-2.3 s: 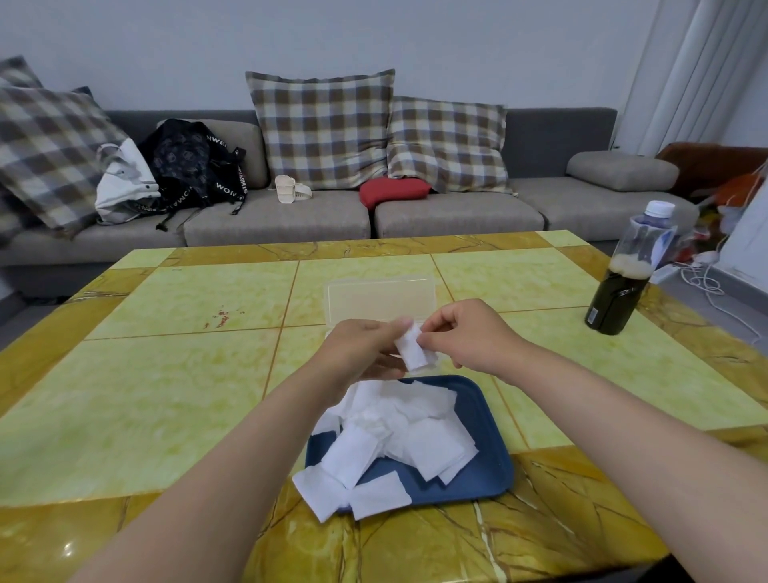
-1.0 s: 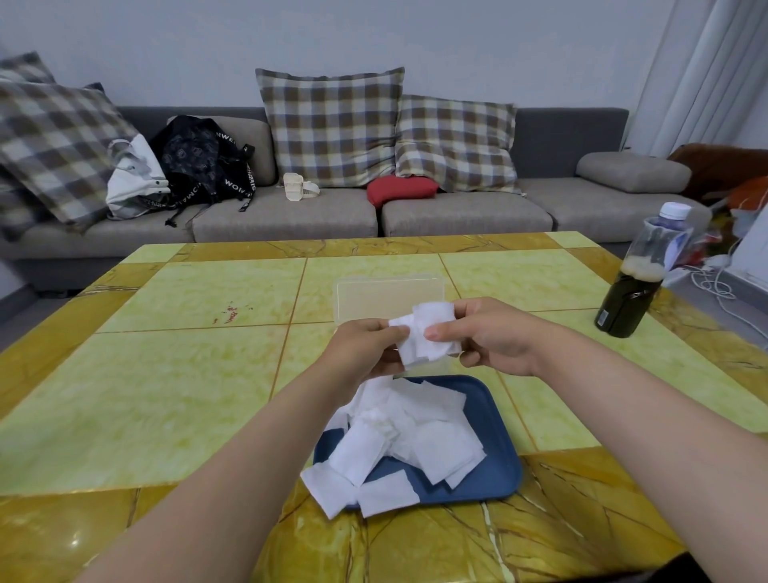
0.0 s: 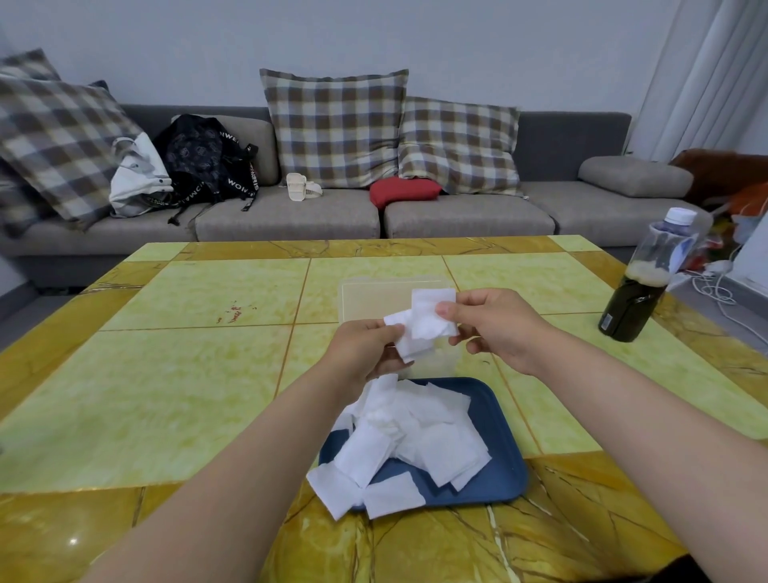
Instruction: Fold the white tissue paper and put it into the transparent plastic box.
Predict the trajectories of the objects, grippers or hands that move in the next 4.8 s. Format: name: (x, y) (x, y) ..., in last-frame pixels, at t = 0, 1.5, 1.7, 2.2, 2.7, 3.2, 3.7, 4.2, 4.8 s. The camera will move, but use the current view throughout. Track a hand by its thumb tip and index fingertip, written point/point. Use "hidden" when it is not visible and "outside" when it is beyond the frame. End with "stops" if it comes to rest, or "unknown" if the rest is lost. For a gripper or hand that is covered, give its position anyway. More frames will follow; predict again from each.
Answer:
stack of white tissues: (406, 337) (390, 331) (397, 334) (407, 342) (425, 344) (404, 341) (399, 341) (421, 346) (417, 339)
white tissue square: hidden (419, 406) (420, 412) (433, 336) hidden hidden hidden hidden hidden
white tissue square: (449, 452) (449, 452) (449, 452) (449, 452) (449, 452) (457, 465) (441, 355) (434, 320) (440, 302)
left hand: (402, 330)/(410, 334) (388, 339)/(390, 334) (394, 341)/(396, 335) (407, 338)/(415, 341) (425, 350)/(429, 343) (400, 351)/(402, 341) (396, 347)/(401, 345) (408, 332)/(421, 339) (406, 333)/(413, 341)
right hand: (437, 311)/(438, 313) (431, 416)/(417, 394) (429, 424)/(408, 394) (433, 333)/(434, 336) (425, 328)/(449, 329) (445, 460)/(438, 443) (444, 356)/(436, 349) (438, 322)/(440, 322) (450, 297)/(449, 300)

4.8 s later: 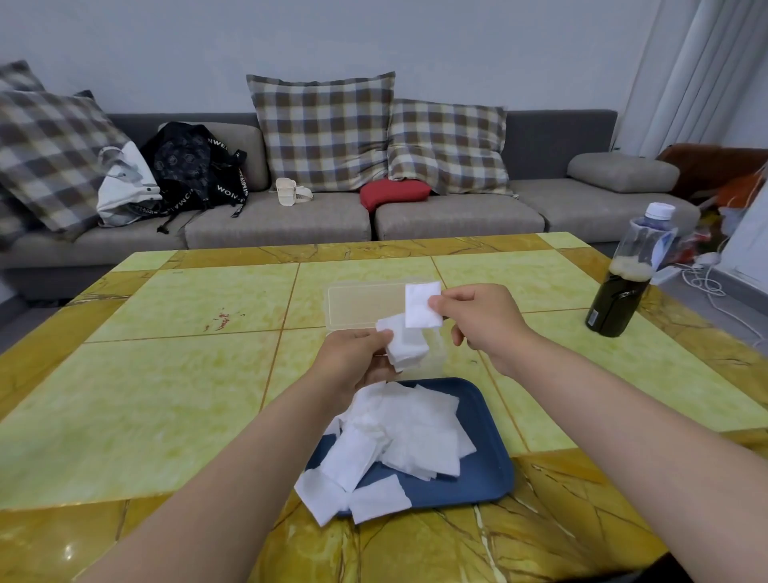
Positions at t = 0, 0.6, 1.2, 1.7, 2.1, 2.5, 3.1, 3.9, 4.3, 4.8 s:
white tissue square: (422, 304) (406, 334) hidden hidden hidden hidden hidden hidden hidden hidden
white tissue square: (379, 499) (379, 499) (379, 499) (379, 499) (379, 499) (379, 499) (379, 499) (385, 481) (377, 398) (337, 350)
left hand: (391, 336)/(398, 343) (402, 335)/(405, 338) (370, 331)/(371, 316) (375, 343)/(373, 321) (376, 357)/(377, 321) (384, 347)/(386, 317) (397, 433)/(394, 373) (387, 374)/(393, 360) (401, 361)/(394, 377) (331, 334)/(339, 336)
right hand: (433, 299)/(431, 302) (411, 318)/(425, 316) (419, 331)/(428, 330) (401, 329)/(410, 337) (397, 341)/(406, 350) (392, 350)/(404, 359) (403, 396)/(395, 380) (397, 510)/(391, 465) (390, 387)/(396, 399) (364, 424)/(337, 419)

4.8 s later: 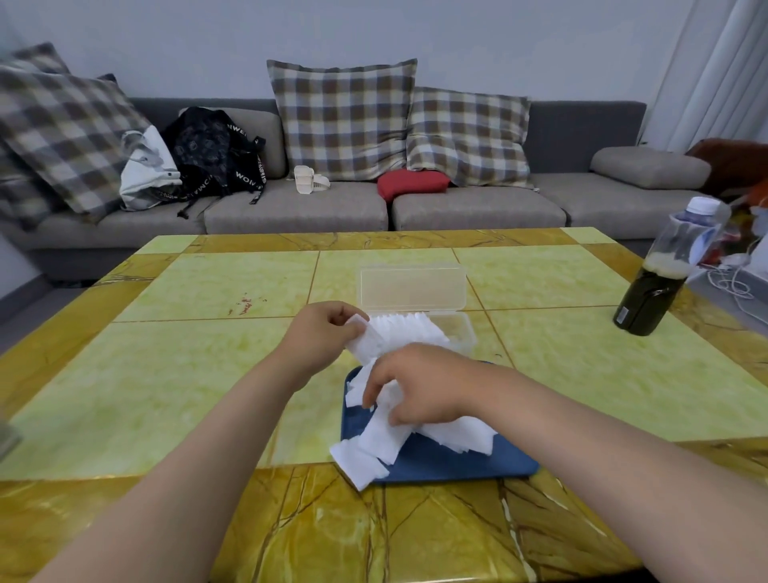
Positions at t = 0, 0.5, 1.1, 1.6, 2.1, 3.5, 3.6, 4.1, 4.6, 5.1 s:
white tissue square: (364, 338) (369, 334) (405, 340) (414, 319) (416, 318) (416, 325) (418, 326) (404, 329) (368, 324) (376, 324)
white tissue square: (384, 430) (396, 336) (415, 331) (417, 309) (420, 311) (419, 321) (421, 322) hidden hidden hidden
white tissue square: (359, 463) (359, 463) (359, 463) (359, 463) (359, 463) (359, 463) (359, 463) (359, 463) (355, 463) (374, 361)
left hand: (359, 322)/(366, 324) (363, 322)/(362, 320) (401, 324)/(409, 327) (407, 328)/(418, 313) (403, 318)/(412, 315) (401, 315)/(417, 321) (401, 316)/(417, 322) (401, 323)/(401, 324) (358, 318)/(363, 320) (369, 323)/(373, 327)
right hand: (391, 413)/(364, 406) (399, 347)/(402, 344) (407, 339)/(416, 337) (414, 312)/(430, 319) (419, 301)/(437, 305) (412, 320)/(422, 315) (413, 321)/(425, 317) (403, 317)/(428, 305) (360, 451)/(315, 453) (387, 354)/(377, 355)

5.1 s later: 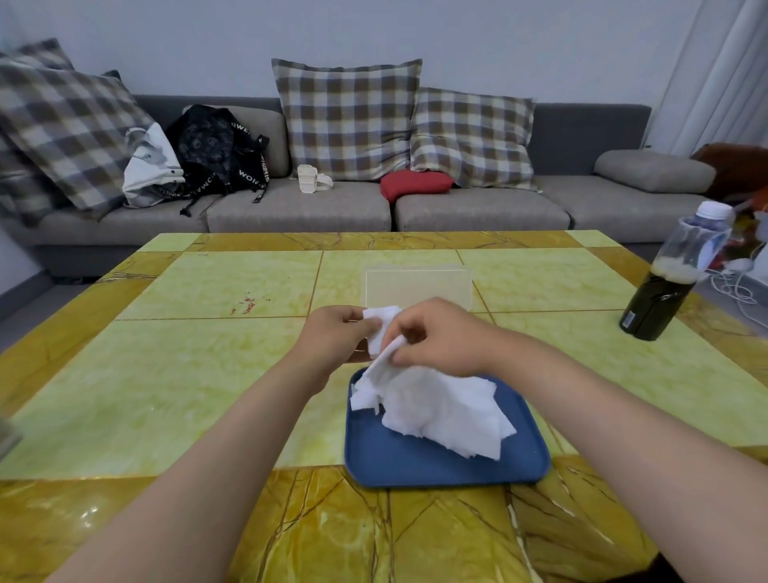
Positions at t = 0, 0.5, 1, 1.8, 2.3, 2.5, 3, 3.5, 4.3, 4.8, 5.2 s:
white tissue square: (382, 326) (421, 340) (424, 350) (416, 348) (424, 346) (427, 348) (411, 333) (428, 334) (416, 323) (437, 330) (430, 324)
white tissue square: (384, 364) (430, 348) (427, 351) hidden hidden hidden hidden hidden hidden hidden hidden
white tissue square: hidden (474, 430) (474, 430) (477, 407) (467, 411) (458, 393) (454, 331) (439, 330) (461, 291) (437, 322) (431, 322)
left hand: (375, 324)/(379, 328) (422, 329)/(429, 343) (425, 343)/(416, 353) (413, 343)/(414, 347) (418, 340)/(420, 347) (421, 342)/(424, 347) (406, 327)/(410, 334) (414, 313)/(429, 327) (412, 324)/(414, 325) (423, 326)/(442, 325) (424, 320)/(431, 323)
right hand: (394, 356)/(384, 357) (433, 346)/(424, 307) (428, 335)/(431, 312) (475, 398)/(473, 389) (476, 433)/(461, 397) (474, 389)/(469, 394) (463, 327)/(454, 332) (446, 328)/(447, 334) (474, 284)/(473, 288) (444, 310)/(447, 312) (451, 307)/(448, 312)

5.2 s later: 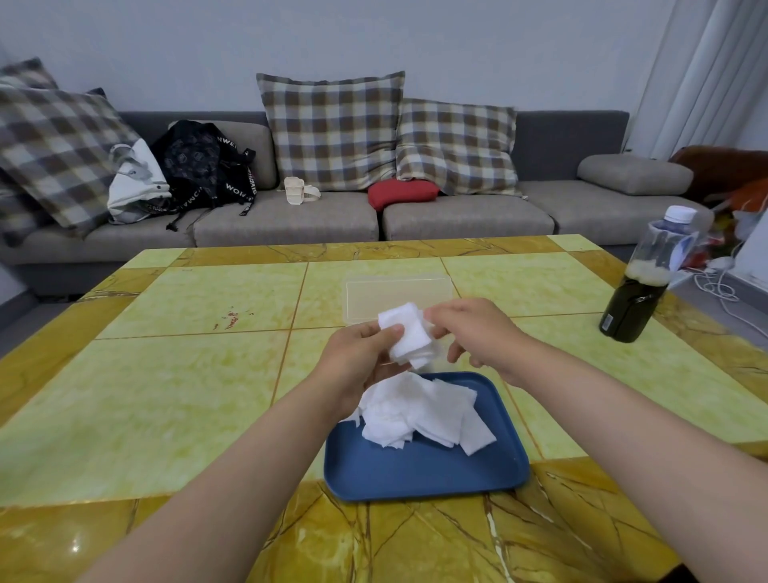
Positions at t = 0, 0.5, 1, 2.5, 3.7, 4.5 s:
white tissue square: (407, 334) (387, 332) (402, 333) (448, 309) (424, 341) hidden
white tissue square: (407, 332) (445, 298) (401, 322) hidden hidden hidden
left hand: (400, 331)/(408, 333) (382, 331)/(388, 336) (386, 331)/(399, 333) (431, 323)/(431, 328) (413, 354)/(406, 317) (414, 353)/(422, 347)
right hand: (426, 317)/(424, 322) (462, 297)/(456, 298) (420, 323)/(418, 326) (459, 312)/(461, 322) (439, 321)/(434, 337) (444, 396)/(433, 385)

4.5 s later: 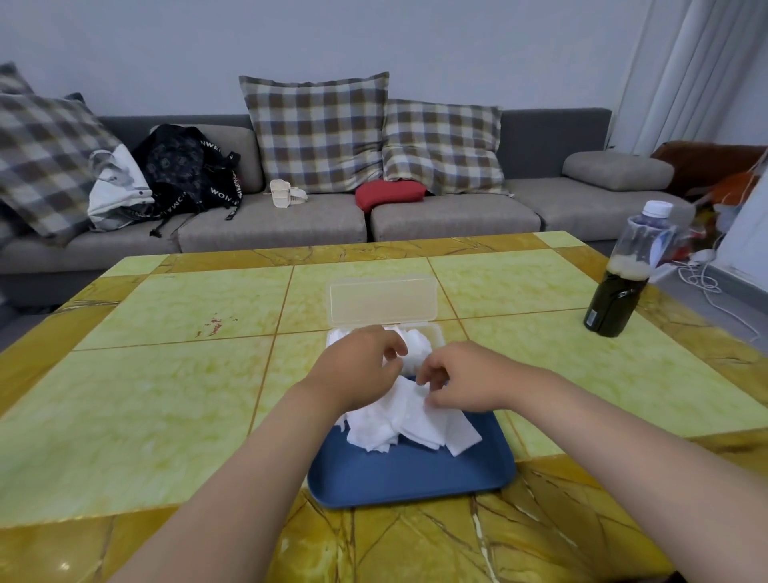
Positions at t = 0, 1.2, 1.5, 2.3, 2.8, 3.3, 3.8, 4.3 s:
white tissue square: (421, 417) (415, 340) (410, 339) (417, 344) (394, 352) (408, 359) (419, 364) (386, 349)
white tissue square: (461, 435) (461, 435) (461, 435) (461, 435) (458, 439) (428, 372) (425, 368) hidden
left hand: (397, 355)/(406, 349) (393, 341)/(402, 347) (387, 343)/(395, 347) (400, 330)/(414, 339) (383, 358)/(383, 363) (401, 358)/(406, 367) (414, 347)/(421, 365) (378, 358)/(380, 358)
right hand: (429, 397)/(418, 386) (418, 340)/(432, 338) (412, 336)/(423, 339) (416, 343)/(431, 346) (444, 435)/(435, 403) (427, 363)/(430, 358) (416, 360)/(421, 352) (422, 427)/(413, 387)

